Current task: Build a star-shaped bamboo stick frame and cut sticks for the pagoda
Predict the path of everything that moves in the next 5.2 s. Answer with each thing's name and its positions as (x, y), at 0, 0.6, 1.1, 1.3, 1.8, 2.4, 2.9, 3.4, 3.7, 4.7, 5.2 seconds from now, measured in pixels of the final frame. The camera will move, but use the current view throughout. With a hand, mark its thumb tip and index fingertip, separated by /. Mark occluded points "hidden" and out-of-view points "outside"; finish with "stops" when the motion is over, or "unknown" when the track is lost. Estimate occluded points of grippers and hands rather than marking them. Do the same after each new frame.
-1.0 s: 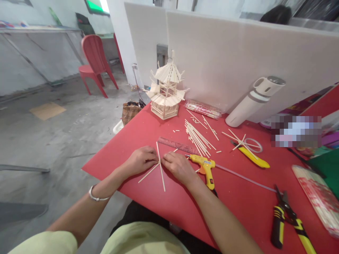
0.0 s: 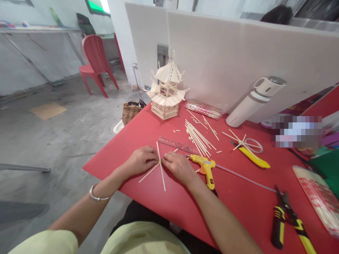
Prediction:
short bamboo stick: (198, 171) (198, 171) (198, 171) (198, 171) (181, 177) (170, 167) (172, 167) stops
left hand: (157, 160)/(158, 163) (156, 161)/(159, 164) (155, 159)/(157, 163) (155, 157)/(156, 161) (149, 150)/(151, 152) (151, 150)/(150, 154) (150, 155)/(148, 158) (143, 138)/(143, 139) (147, 141)/(148, 140) (179, 140)/(177, 142) (193, 143)/(199, 139)
right hand: (164, 163)/(164, 164) (173, 157)/(168, 158) (208, 170)/(205, 167) (212, 181)/(213, 177) (185, 175)/(186, 180) (172, 172)/(174, 172) (167, 184)/(171, 188) (183, 191)/(184, 187) (183, 183)/(185, 167) (203, 155)/(202, 151) (206, 153)/(201, 152)

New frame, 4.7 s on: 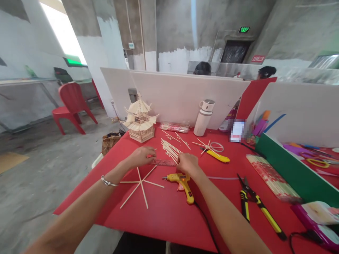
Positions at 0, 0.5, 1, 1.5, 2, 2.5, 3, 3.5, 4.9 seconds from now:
clear plastic ruler: (165, 163) (165, 163) (165, 163) (165, 163) (165, 163) (158, 163) (160, 154) (160, 158) (159, 170)
long bamboo stick: hidden (171, 155) (164, 165) (156, 164) (150, 166) (135, 159) (131, 153) (134, 155) (146, 167)
left hand: (155, 157)/(154, 160) (164, 157)/(169, 152) (162, 165)/(167, 165) (159, 163)/(162, 166) (159, 163)/(161, 164) (148, 152)/(149, 154) (142, 147)/(143, 147) (139, 137)/(141, 138) (155, 146)/(156, 146)
right hand: (180, 166)/(178, 163) (177, 163)/(174, 163) (173, 163)/(173, 163) (167, 161)/(167, 156) (185, 173)/(183, 173) (167, 166)/(168, 160) (167, 157)/(170, 157) (157, 166)/(158, 170) (153, 141)/(152, 142)

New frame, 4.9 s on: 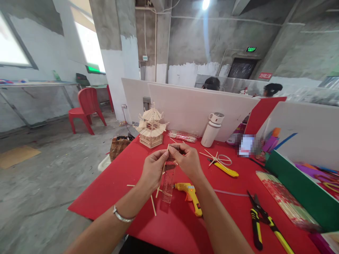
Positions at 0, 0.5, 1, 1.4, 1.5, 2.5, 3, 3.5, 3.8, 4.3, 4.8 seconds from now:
clear plastic ruler: (169, 176) (168, 180) (171, 182) (172, 183) (172, 183) (172, 188) stops
long bamboo stick: (163, 171) (164, 172) (165, 175) (167, 177) (167, 178) (168, 181) stops
left hand: (172, 152)/(172, 153) (174, 154)/(174, 154) (177, 156)/(176, 156) (176, 158)/(175, 159) (177, 158)/(175, 159) (178, 159)/(177, 161) (180, 160)/(178, 161) (180, 162)/(179, 163) (179, 162)/(178, 164) stops
right hand: (170, 147)/(168, 148) (170, 151)/(169, 152) (172, 150)/(171, 152) (176, 149)/(175, 152) (176, 149)/(175, 152) (181, 148)/(178, 159) (181, 150)/(179, 160) (182, 152)/(179, 159) (182, 152)/(178, 158) (181, 154)/(177, 155) (176, 153)/(179, 159)

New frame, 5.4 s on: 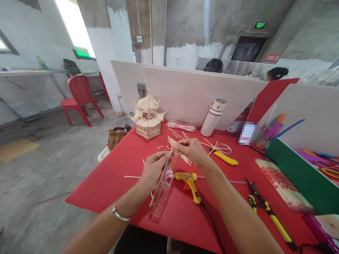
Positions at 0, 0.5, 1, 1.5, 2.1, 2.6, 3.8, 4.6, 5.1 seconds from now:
clear plastic ruler: (166, 183) (164, 183) (164, 184) (164, 179) (183, 148) stops
long bamboo stick: (162, 176) (160, 176) (159, 177) (156, 175) (154, 163) (166, 172) (152, 175) (142, 177) (145, 175)
black and yellow wire cutters: (258, 202) (258, 202) (258, 202) (258, 202) (258, 202) (258, 202) (191, 184) (175, 173) (176, 171)
left hand: (175, 154)/(173, 155) (173, 154)/(171, 155) (172, 154)/(171, 156) (168, 153)/(168, 155) (165, 146)/(164, 150) (181, 155)/(177, 158) (169, 156)/(169, 159) (159, 154)/(158, 161) (161, 154)/(160, 161)
right hand: (172, 146)/(174, 151) (170, 146)/(171, 151) (169, 147)/(171, 152) (171, 143)/(172, 148) (191, 139)/(195, 144) (218, 183)/(217, 187) (190, 196)/(187, 171) (173, 191)/(174, 161) (175, 189)/(177, 159)

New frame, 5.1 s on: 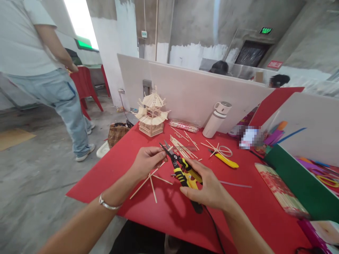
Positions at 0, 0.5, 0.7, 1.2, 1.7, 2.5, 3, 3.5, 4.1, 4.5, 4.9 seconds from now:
long bamboo stick: (152, 173) (153, 172) (154, 172) (160, 160) (160, 148) (161, 145) (161, 146) (160, 129) (154, 128) (152, 135) (150, 139)
black and yellow wire cutters: (181, 170) (180, 170) (180, 171) (185, 174) (186, 165) (184, 162) (184, 162) (186, 144) (180, 145) (181, 154) (183, 154)
left hand: (169, 152)/(166, 160) (169, 153)/(165, 160) (170, 154)/(167, 160) (180, 154)/(174, 162) (179, 148)/(176, 153) (177, 145)/(176, 150) (177, 145)/(175, 151) (186, 140)/(181, 143) (189, 140)/(184, 142) (175, 132)/(173, 134) (177, 138)/(172, 144)
right hand: (181, 189)/(182, 158) (179, 190)/(180, 158) (180, 192)/(181, 159) (183, 194)/(178, 163) (184, 176)/(179, 168) (182, 173)/(176, 158) (183, 173)/(177, 159) (182, 152)/(183, 150) (173, 164)/(172, 150) (177, 173)/(179, 162) (179, 175)/(177, 159)

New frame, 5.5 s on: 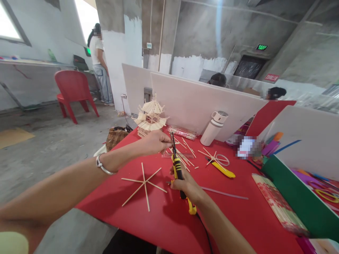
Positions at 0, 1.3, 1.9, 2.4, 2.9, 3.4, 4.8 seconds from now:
right hand: (173, 185)/(173, 172) (172, 183)/(172, 170) (173, 183)/(171, 169) (175, 184)/(172, 168) (175, 181)/(172, 166) (175, 184)/(171, 165) (174, 183)/(173, 168)

